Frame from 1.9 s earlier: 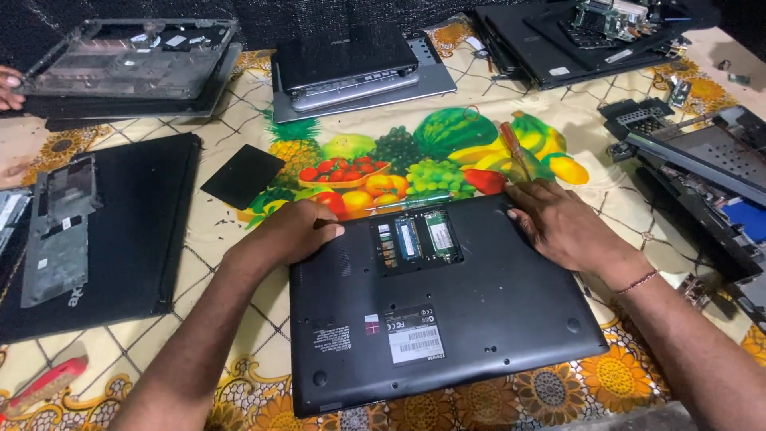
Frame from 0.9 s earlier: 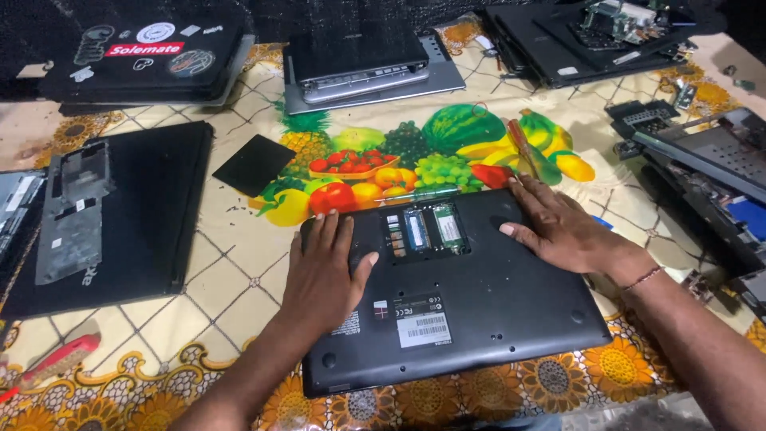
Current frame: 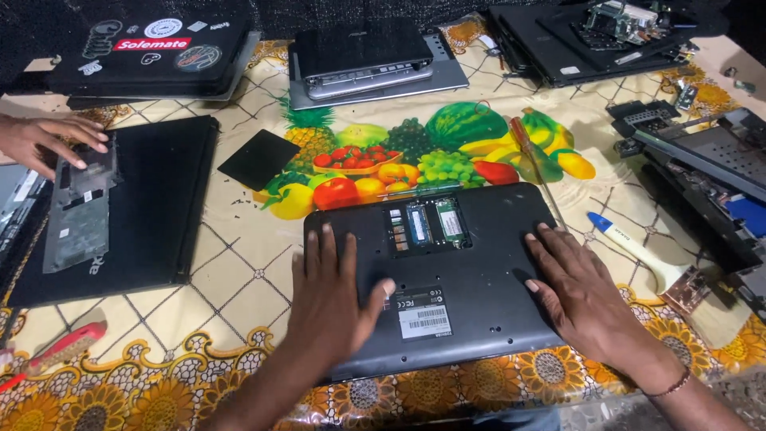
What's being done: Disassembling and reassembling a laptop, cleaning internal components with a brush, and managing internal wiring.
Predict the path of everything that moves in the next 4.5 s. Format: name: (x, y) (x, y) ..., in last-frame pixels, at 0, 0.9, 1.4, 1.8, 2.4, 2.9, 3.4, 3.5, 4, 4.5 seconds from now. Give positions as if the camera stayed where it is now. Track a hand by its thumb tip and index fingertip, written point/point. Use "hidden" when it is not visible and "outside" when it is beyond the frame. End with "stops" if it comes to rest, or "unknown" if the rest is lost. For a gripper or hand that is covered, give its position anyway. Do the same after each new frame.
black laptop with open memory compartment: (451, 278) (446, 279) (444, 283) (446, 283) (444, 282) (442, 290) (437, 328) (437, 339) (431, 341) (433, 346)
left hand: (387, 283)/(349, 236) (311, 344)/(297, 318) (359, 392)/(357, 343) (414, 379)/(409, 309) (415, 384)/(406, 308) (322, 361)/(322, 322) (328, 421)/(294, 364) outside/(279, 379) outside (474, 413)/(495, 424)
right hand: (532, 289)/(527, 237) (559, 359)/(581, 291) (440, 384)/(433, 341) (442, 378)/(422, 332) (460, 374)/(444, 330) (615, 327)/(596, 329) (632, 385)/(598, 347) (632, 407)/(607, 370) (568, 399)/(535, 391) (558, 404)/(527, 427)

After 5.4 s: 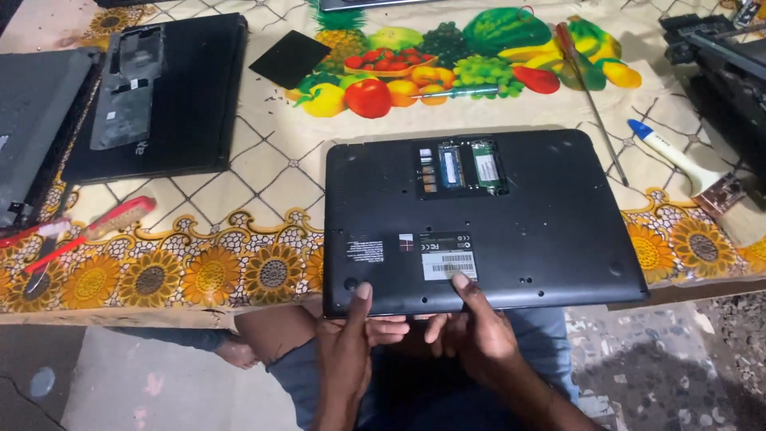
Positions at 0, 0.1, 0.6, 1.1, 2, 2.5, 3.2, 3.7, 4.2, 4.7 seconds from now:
black laptop with open memory compartment: (476, 223) (476, 224) (476, 224) (476, 225) (475, 224) (464, 228) (454, 223) (452, 222) (455, 225) (466, 233)
left hand: (366, 289)/(383, 291) (367, 291)/(386, 294) (365, 292)/(390, 300) (332, 294)/(368, 319) (389, 294)/(412, 320) (428, 292)/(451, 331) (427, 284)/(456, 324) (423, 288)/(453, 329) (437, 289)/(462, 328) (451, 303)/(477, 335)
right hand: (461, 275)/(426, 312) (453, 281)/(433, 284) (464, 290)/(412, 325) (444, 289)/(419, 321) (572, 284)/(543, 279) (575, 283)/(540, 311) (639, 274)/(593, 316) (637, 273)/(613, 311) (623, 275)/(599, 308) (628, 288)/(594, 332)

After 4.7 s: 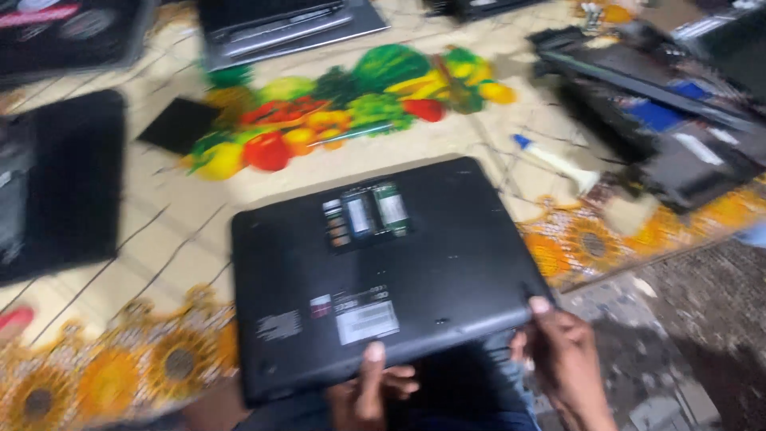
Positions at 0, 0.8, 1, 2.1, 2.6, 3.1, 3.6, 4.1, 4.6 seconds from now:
black laptop with open memory compartment: (383, 273) (420, 279) (406, 289) (445, 285) (451, 267) (407, 279) (363, 226) (320, 169) (328, 187)
left hand: (378, 349)/(411, 375) (338, 389)/(359, 378) outside/(283, 425) (255, 275)/(250, 281) (280, 258)/(262, 274) (283, 281)/(293, 278) (271, 224)/(247, 197) (189, 236)/(167, 190) (198, 259)/(191, 223)
right hand: (538, 298)/(517, 347) (521, 308)/(498, 281) (509, 304)/(493, 277) (556, 331)/(509, 350) (465, 353)/(459, 333) (553, 360)/(546, 347) (501, 116)/(487, 116) (514, 107)/(500, 92) (548, 103)/(522, 92)

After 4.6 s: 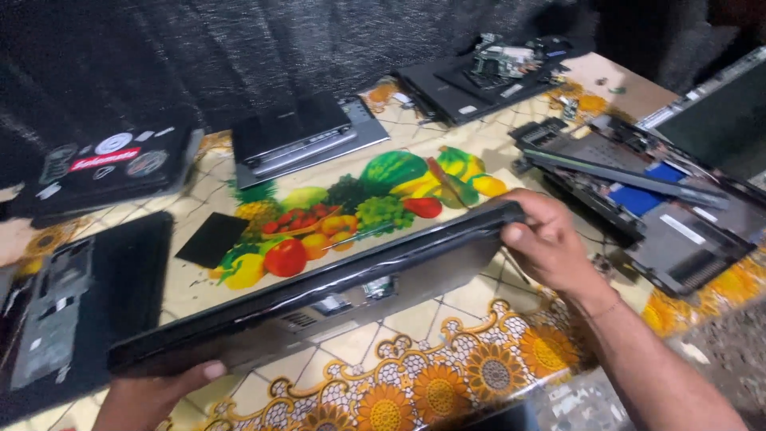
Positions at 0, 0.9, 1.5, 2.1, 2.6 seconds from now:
black laptop with open memory compartment: (329, 302) (333, 294) (321, 287) (328, 278) (317, 285)
left hand: (215, 374)/(212, 336) (242, 334)/(215, 318) (228, 334)/(119, 298) (268, 320)/(254, 309) (267, 334)/(255, 313)
right hand: (503, 228)/(483, 214) (385, 266)/(380, 249) (377, 259)/(384, 231) (389, 274)/(389, 253) (383, 281)/(355, 267)

